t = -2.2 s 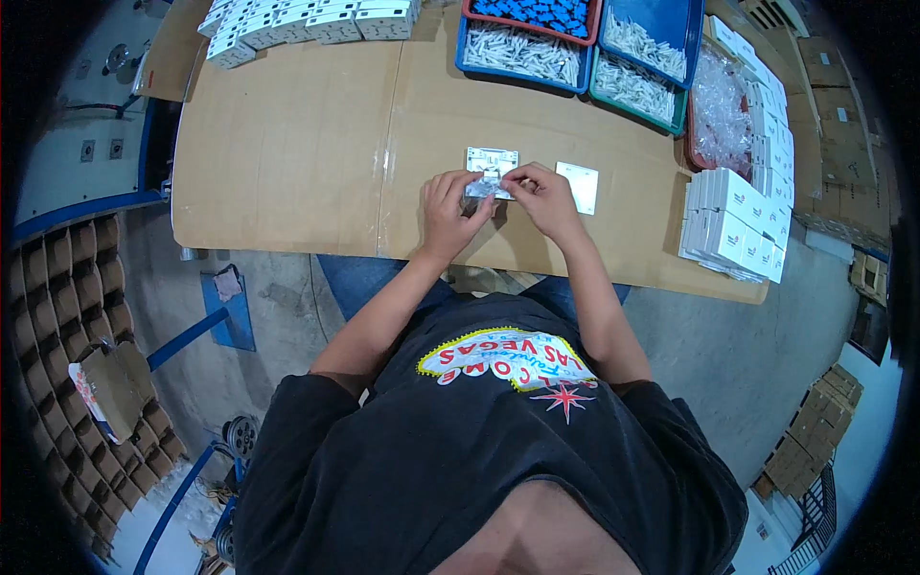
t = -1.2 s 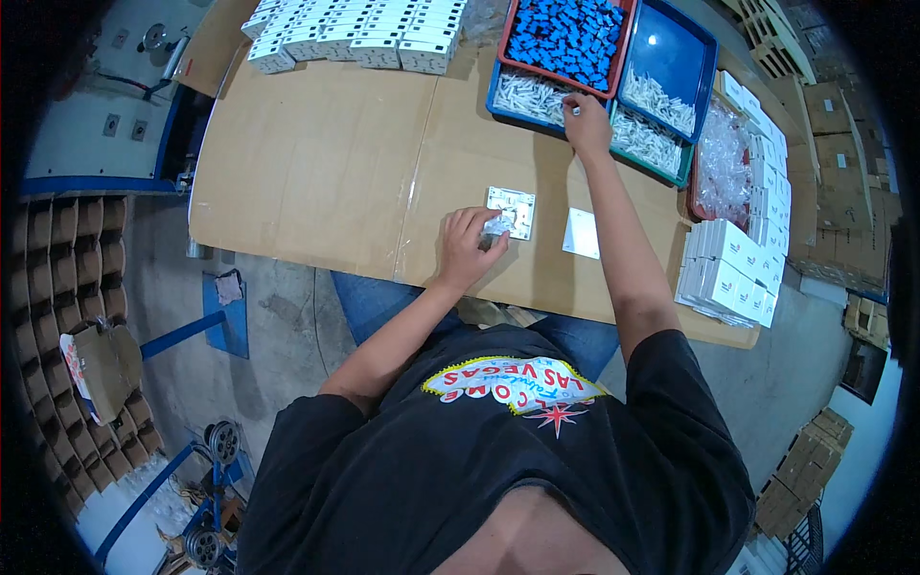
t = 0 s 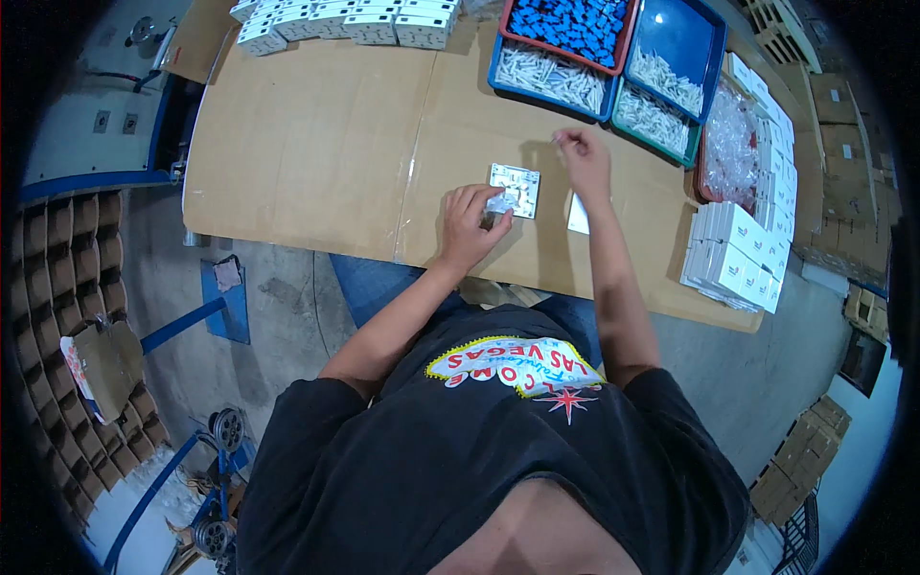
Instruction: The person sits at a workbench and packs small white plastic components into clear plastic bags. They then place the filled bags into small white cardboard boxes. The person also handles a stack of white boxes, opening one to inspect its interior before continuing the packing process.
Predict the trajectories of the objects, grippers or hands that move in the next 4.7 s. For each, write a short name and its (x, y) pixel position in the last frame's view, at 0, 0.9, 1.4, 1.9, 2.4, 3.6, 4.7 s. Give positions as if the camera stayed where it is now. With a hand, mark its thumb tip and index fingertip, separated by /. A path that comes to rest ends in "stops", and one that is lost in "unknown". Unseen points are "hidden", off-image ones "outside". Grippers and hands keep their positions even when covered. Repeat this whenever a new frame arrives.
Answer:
small clear plastic bag: (500, 203) (495, 203) (495, 203) (496, 202) (500, 204) (532, 222) (540, 201)
small white plastic component: hidden hidden hidden (681, 101) (522, 197) hidden hidden
left hand: (507, 213)/(499, 192) (503, 212)/(497, 192) (502, 212)/(496, 192) (504, 212)/(498, 192) (506, 215)/(500, 192) (523, 197)/(560, 213) (530, 175)/(568, 180)
right hand: (555, 137)/(555, 136) (598, 132)/(595, 130) (648, 79)/(652, 74) (668, 89)/(671, 89) (530, 201)/(528, 195) (670, 128)/(674, 127) (635, 162)/(631, 154)

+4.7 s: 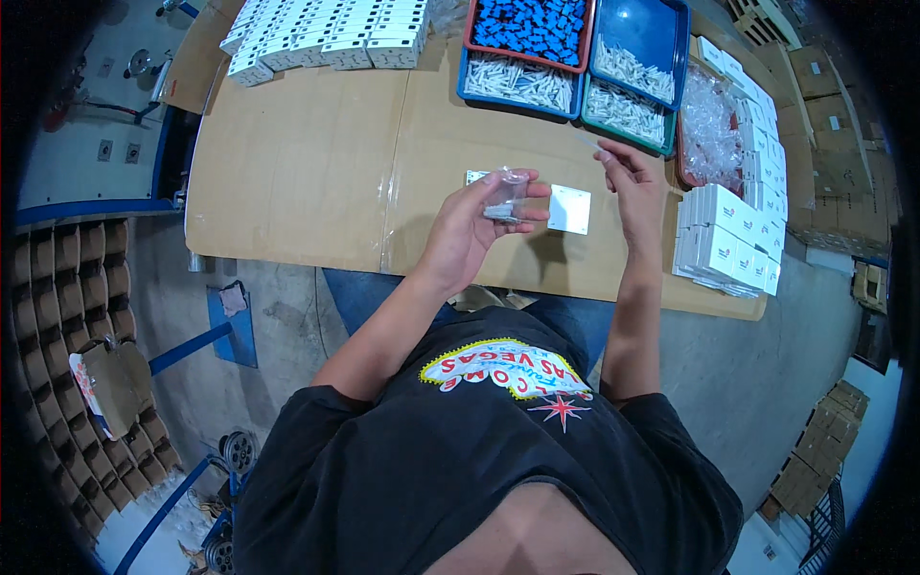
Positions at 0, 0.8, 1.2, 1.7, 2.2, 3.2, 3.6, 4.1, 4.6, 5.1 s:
left hand: (490, 172)/(532, 175) (491, 187)/(526, 190) (487, 182)/(523, 189) (504, 191)/(511, 186) (496, 184)/(500, 174) (498, 188)/(499, 181) (501, 190)/(502, 183) (488, 185)/(493, 178) (489, 184)/(494, 182) (498, 187)/(500, 183)
right hand: (605, 153)/(601, 146) (517, 188)/(514, 181) (527, 201)/(526, 194) (531, 188)/(527, 168) (521, 195)/(519, 181) (525, 189)/(525, 185) (520, 189)/(520, 183) (519, 190)/(521, 186) stops

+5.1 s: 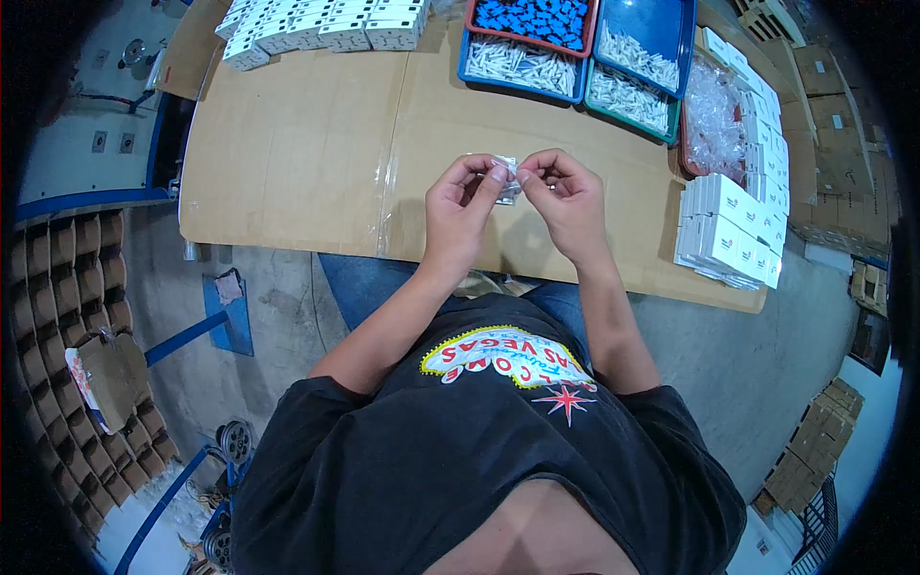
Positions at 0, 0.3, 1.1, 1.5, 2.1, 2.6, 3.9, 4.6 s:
small clear plastic bag: (507, 180) (505, 182) (506, 186) (502, 187) (506, 189) (505, 189) (485, 190) (483, 188)
left hand: (500, 169)/(502, 165) (498, 174)/(498, 168) (503, 179)/(503, 173) (493, 173)/(495, 167) (500, 176)/(501, 173) (502, 177)/(502, 173) (483, 200)/(487, 183) (472, 187)/(478, 178)
right hand: (517, 175)/(518, 171) (512, 179)/(514, 175) (513, 182)/(514, 178) (513, 182)/(515, 177) (511, 185)/(511, 178) (511, 185)/(512, 179) (503, 195)/(504, 184) (495, 195)/(498, 188)

